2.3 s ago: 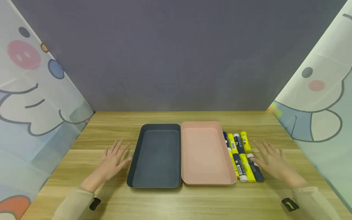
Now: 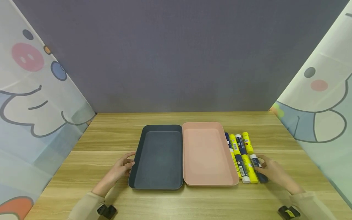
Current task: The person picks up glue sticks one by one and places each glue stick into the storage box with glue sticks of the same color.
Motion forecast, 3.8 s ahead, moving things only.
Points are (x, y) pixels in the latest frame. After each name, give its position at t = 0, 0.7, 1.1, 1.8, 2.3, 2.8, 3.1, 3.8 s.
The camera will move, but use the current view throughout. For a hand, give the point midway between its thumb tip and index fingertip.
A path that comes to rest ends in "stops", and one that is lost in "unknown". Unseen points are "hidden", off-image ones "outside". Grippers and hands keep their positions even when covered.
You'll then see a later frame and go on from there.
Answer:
navy blue glue stick: (259, 169) (258, 159) (245, 149) (221, 137) (206, 133) (193, 132) (187, 132) (172, 133)
right hand: (259, 165) (260, 154) (247, 144) (222, 131) (207, 128) (193, 128) (186, 127) (171, 128)

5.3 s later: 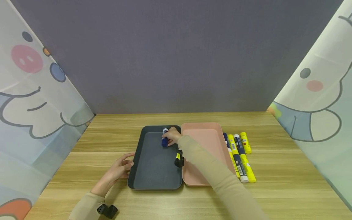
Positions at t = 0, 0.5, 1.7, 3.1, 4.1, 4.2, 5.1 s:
navy blue glue stick: (165, 138) (147, 139) stops
right hand: (162, 137) (161, 135) (168, 138) (216, 132) (242, 131) (244, 132) (250, 137)

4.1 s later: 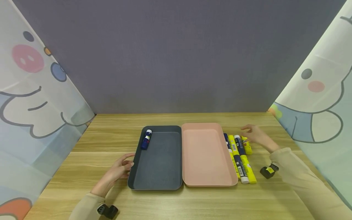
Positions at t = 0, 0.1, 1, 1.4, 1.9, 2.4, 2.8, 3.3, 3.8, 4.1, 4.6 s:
yellow glue stick: (247, 145) (247, 145) (247, 145) (247, 145) (247, 144) (247, 144) (247, 143) (247, 142) (242, 137) (239, 135) (229, 132)
right hand: (243, 132) (244, 133) (250, 138) (250, 138) (250, 139) (249, 140) (249, 140) (250, 137) (245, 131) (241, 129) (231, 126)

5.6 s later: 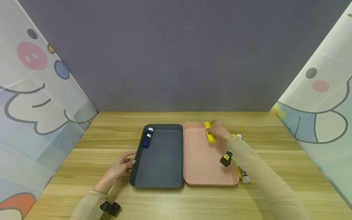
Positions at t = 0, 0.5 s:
yellow glue stick: (210, 133) (203, 135)
right hand: (210, 128) (202, 130)

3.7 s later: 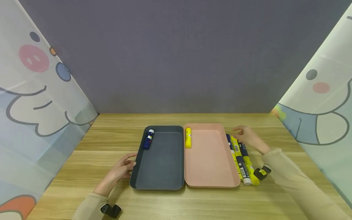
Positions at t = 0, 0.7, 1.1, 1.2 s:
right hand: (236, 134) (243, 137) (245, 139) (245, 139)

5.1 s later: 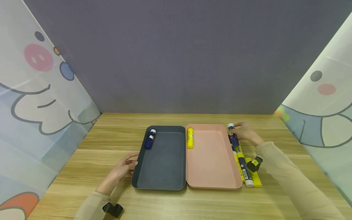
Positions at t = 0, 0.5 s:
navy blue glue stick: (234, 135) (221, 133)
right hand: (235, 129) (222, 127)

